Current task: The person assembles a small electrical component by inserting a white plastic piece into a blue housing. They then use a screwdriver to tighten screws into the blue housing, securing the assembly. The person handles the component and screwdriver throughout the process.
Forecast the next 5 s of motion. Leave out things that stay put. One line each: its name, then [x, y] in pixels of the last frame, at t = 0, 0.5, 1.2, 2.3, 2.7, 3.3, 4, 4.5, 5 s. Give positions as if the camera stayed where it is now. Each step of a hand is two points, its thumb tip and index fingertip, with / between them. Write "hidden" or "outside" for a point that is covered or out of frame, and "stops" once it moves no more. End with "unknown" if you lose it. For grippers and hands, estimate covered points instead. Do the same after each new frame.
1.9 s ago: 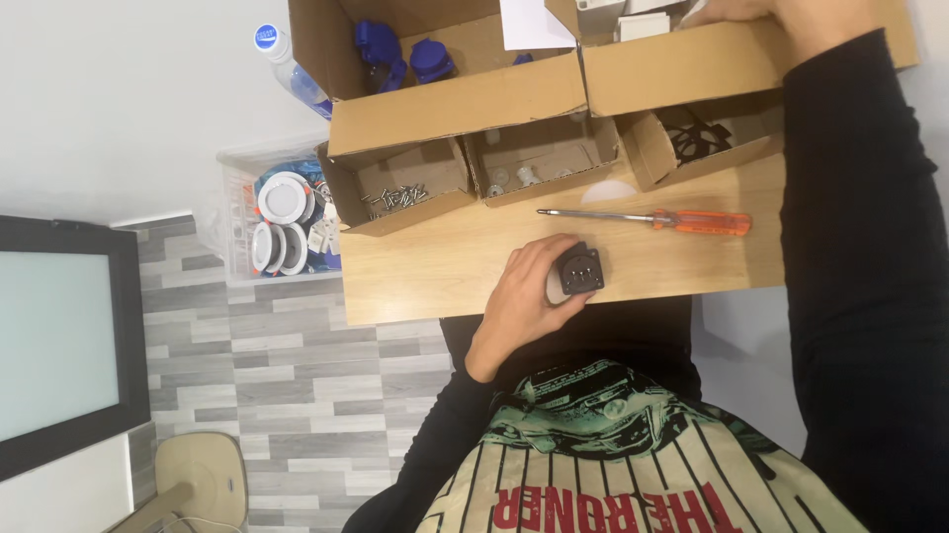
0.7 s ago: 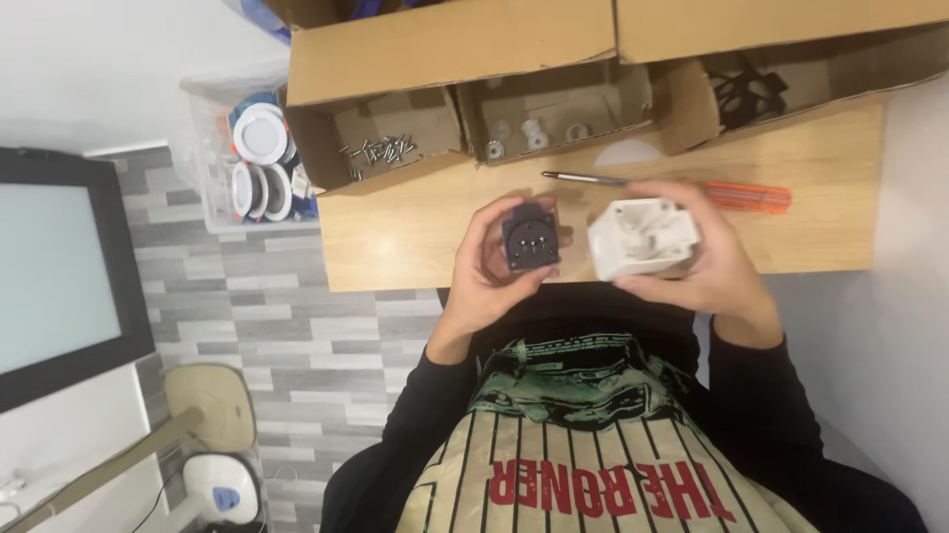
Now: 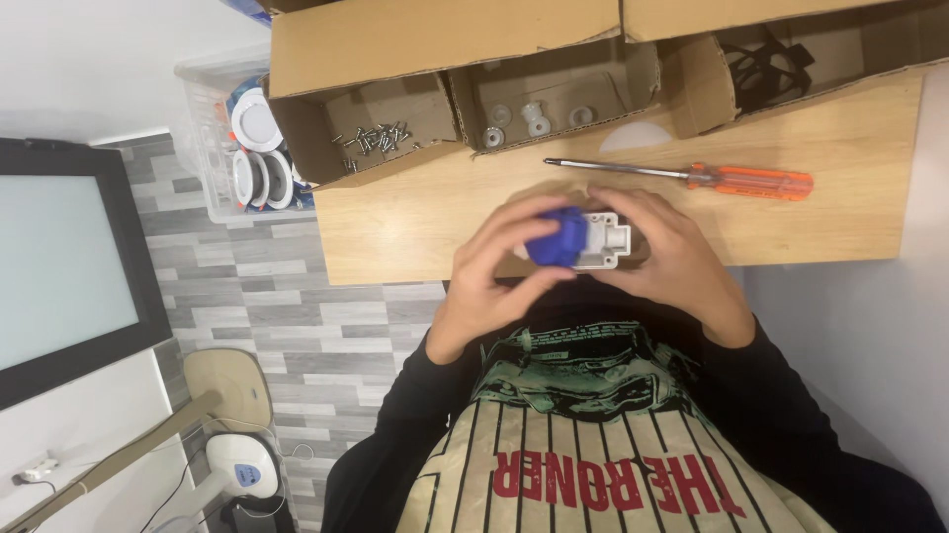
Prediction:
blue socket cover with black insert: [558, 237] [600, 248] [606, 249] [590, 248] [593, 247] [596, 244] [595, 241] [593, 245] [590, 258]
white plastic socket base: [596, 240] [620, 236] hidden [553, 262] [556, 260] [561, 251] [598, 219] [604, 215] [609, 224]
small white threaded plug: hidden hidden hidden hidden hidden [617, 187] [647, 232] [640, 239] [636, 243]
left hand: [578, 270]/[565, 215] [610, 276]/[614, 233] [621, 270]/[619, 246] [604, 275]/[599, 256] [614, 282]/[614, 243] [611, 273]/[609, 229] [617, 263]/[595, 214] [615, 266]/[590, 220] [604, 273]/[580, 242]
right hand: [583, 269]/[592, 192] [585, 264]/[592, 180] [580, 274]/[590, 185] [471, 70]/[490, 78] [491, 75]/[482, 67] [621, 203]/[592, 165] [648, 243]/[649, 223] [638, 244]/[638, 232] [626, 249]/[632, 231]

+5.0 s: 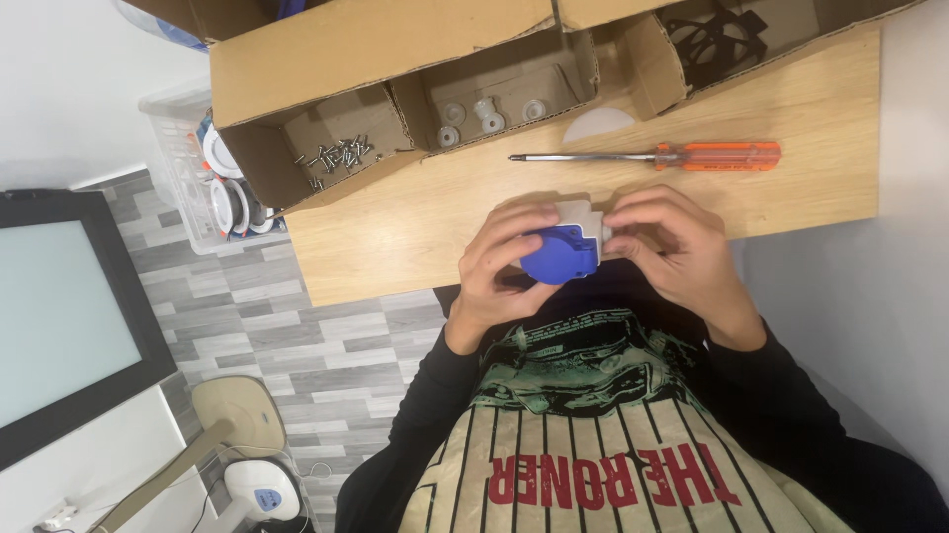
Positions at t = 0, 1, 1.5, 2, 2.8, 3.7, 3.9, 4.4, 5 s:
blue socket cover with black insert: [559, 255] [557, 261] [561, 267] [550, 264] [556, 240] [568, 235] [556, 235] [558, 236] [537, 252]
white plastic socket base: [574, 218] [579, 225] [573, 224] [569, 226] [553, 211] [540, 236] [536, 242] [529, 256] [502, 257]
orange-handled screwdriver: [652, 157] [652, 157] [652, 157] [652, 157] [655, 158] [530, 125] [430, 129] [466, 108] [455, 150]
small metal screw: hidden hidden hidden hidden hidden hidden hidden [329, 133] [297, 172]
left hand: [576, 267]/[545, 239] [579, 276]/[533, 240] [576, 276]/[540, 253] [570, 276]/[532, 244] [576, 263]/[541, 216] [573, 262]/[555, 217] [557, 255]/[543, 216] [577, 271]/[541, 213] [538, 279]/[516, 205]
right hand: [598, 239]/[601, 221] [607, 265]/[612, 221] [607, 219]/[613, 255] [605, 252]/[617, 231] [697, 173]/[712, 144] [613, 142]/[605, 86] [479, 148]/[481, 98] [537, 118]/[549, 60] [542, 164]/[575, 114]

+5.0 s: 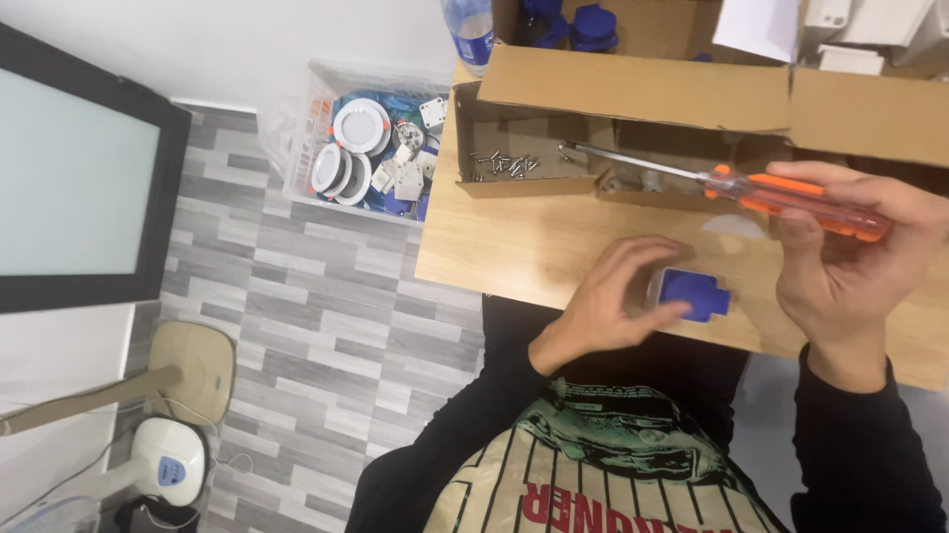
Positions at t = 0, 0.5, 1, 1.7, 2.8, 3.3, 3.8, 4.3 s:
blue socket cover with black insert: [692, 295] [701, 304] [701, 304] [701, 304] [696, 312] stops
white plastic socket base: [657, 289] [668, 300] [668, 300] [668, 300] [659, 314] stops
orange-handled screwdriver: [715, 182] [841, 281] [844, 307] [832, 303] [867, 357] [854, 348] [867, 346] [846, 354]
small metal screw: [564, 152] [628, 234] [649, 262] [639, 260] [717, 325] [758, 317] [724, 325] [723, 325]
left hand: [685, 316]/[680, 253] [620, 261]/[619, 218] [652, 270]/[659, 259] [641, 269]/[642, 257] [682, 339]/[723, 307] [692, 346]/[728, 310] stops
right hand: [795, 214]/[841, 188] outside/[922, 282] outside/[933, 308] outside/[912, 306] outside/[919, 326] [913, 372]/[863, 333] [854, 399]/[943, 359] [829, 401]/[887, 344]

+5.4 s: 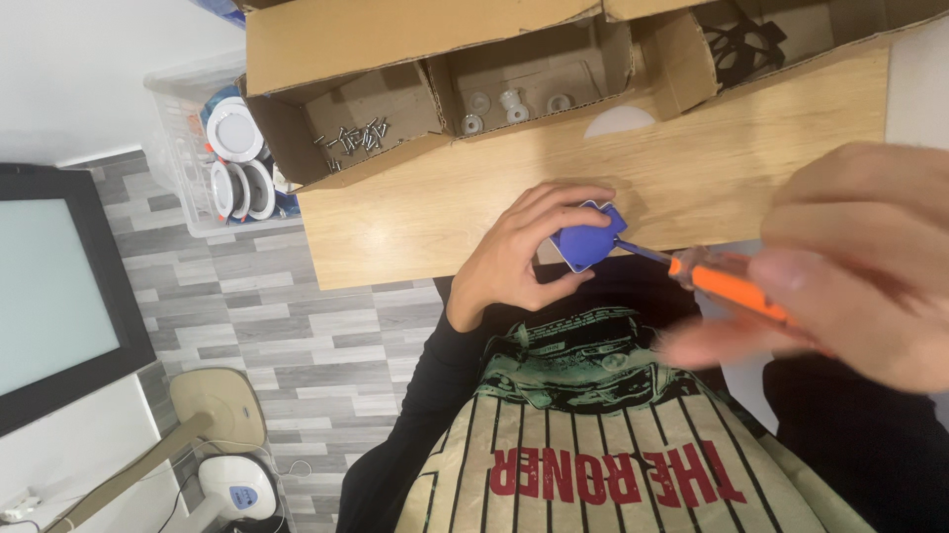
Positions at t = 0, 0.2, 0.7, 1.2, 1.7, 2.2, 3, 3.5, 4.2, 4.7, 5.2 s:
blue socket cover with black insert: [587, 237] [588, 235] [589, 235] [589, 235] [591, 233] [591, 232] [591, 229] [596, 222] [561, 203] [566, 210] [575, 216]
white plastic socket base: [550, 249] [551, 249] [552, 248] [550, 248] [552, 247] [552, 246] [552, 243] [562, 242] [551, 228] [542, 219] [545, 228]
orange-handled screwdriver: [704, 277] [716, 284] [711, 274] [719, 282] [705, 272] [698, 273] [700, 281] [837, 241] [410, 82] [404, 98] [678, 138]
small metal screw: hidden hidden hidden hidden hidden hidden hidden hidden hidden [281, 116] [461, 168]
left hand: [598, 271]/[608, 226] [597, 268]/[608, 224] [597, 268]/[610, 222] [597, 268]/[610, 223] [598, 267]/[612, 221] [602, 265]/[612, 220] [608, 267]/[607, 213] [617, 262]/[620, 203] [565, 228]/[556, 180] [573, 244]/[570, 187] [493, 230]/[485, 190]
right hand: [673, 346]/[769, 257] [773, 307]/[665, 276] [647, 331]/[734, 257] [760, 310]/[673, 266] [639, 344]/[730, 249] [729, 301]/[679, 267] [748, 281]/[674, 267] [829, 314]/[802, 256] [463, 100]/[469, 54] [462, 109]/[469, 61] [803, 142]/[766, 96]

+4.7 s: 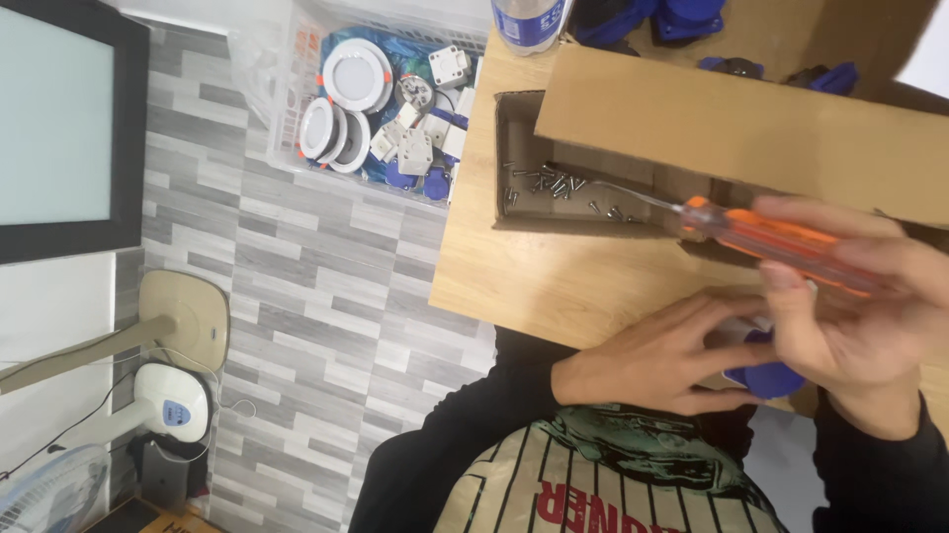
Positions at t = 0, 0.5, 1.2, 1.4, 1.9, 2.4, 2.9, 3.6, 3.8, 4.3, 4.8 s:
blue socket cover with black insert: [768, 367] [775, 378] [775, 378] [775, 378] [775, 378] [781, 386] [768, 386] [773, 390] stops
white plastic socket base: [731, 360] [739, 375] [739, 375] [739, 375] [739, 375] [740, 393] [725, 389] [732, 389] stops
orange-handled screwdriver: [707, 219] [904, 344] [922, 426] [910, 420] [898, 427] [927, 465] outside outside outside outside outside
small metal screw: hidden hidden [814, 382] [814, 382] [814, 382] [807, 380] [792, 370] stops
small metal screw: [546, 166] [643, 259] [709, 364] [702, 360] [700, 354] [692, 373] [773, 402] [810, 423] stops
left hand: [762, 403]/[793, 353] [699, 363]/[709, 321] [717, 381]/[728, 371] [715, 383]/[722, 374] [703, 371]/[708, 363] [744, 442]/[767, 407] [746, 410]/[812, 378] [772, 429]/[813, 365] stops
right hand: [771, 261]/[849, 246] outside outside outside outside outside/[940, 479] outside outside outside outside outside

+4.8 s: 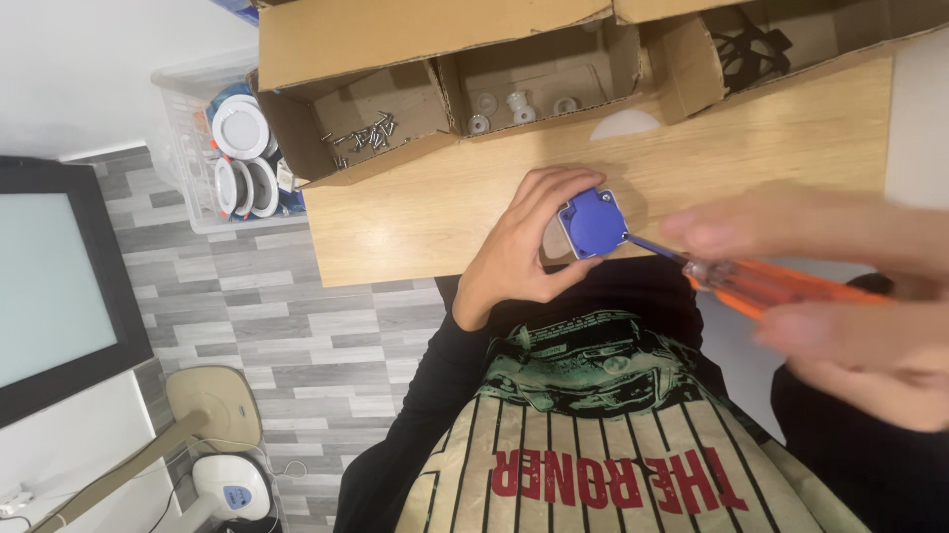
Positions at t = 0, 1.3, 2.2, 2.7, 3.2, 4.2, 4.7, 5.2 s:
orange-handled screwdriver: [727, 278] [736, 256] [736, 261] [734, 267] [726, 265] [708, 255] [803, 249] [583, 129]
small metal screw: [624, 235] [625, 236] [626, 235] [625, 234] [625, 235] [627, 234] [621, 205] hidden
left hand: [604, 256]/[600, 183] [605, 258]/[601, 185] [605, 259]/[601, 184] [604, 256]/[602, 183] [605, 258]/[601, 183] [608, 259]/[600, 185] [609, 257]/[584, 175] [592, 241]/[564, 189]
right hand: [789, 331]/[762, 337] [731, 301]/[768, 228] [765, 253]/[801, 307] [793, 300]/[723, 235] [700, 335]/[817, 295] [678, 285]/[805, 299] [862, 274]/[821, 266] [684, 156]/[671, 91]

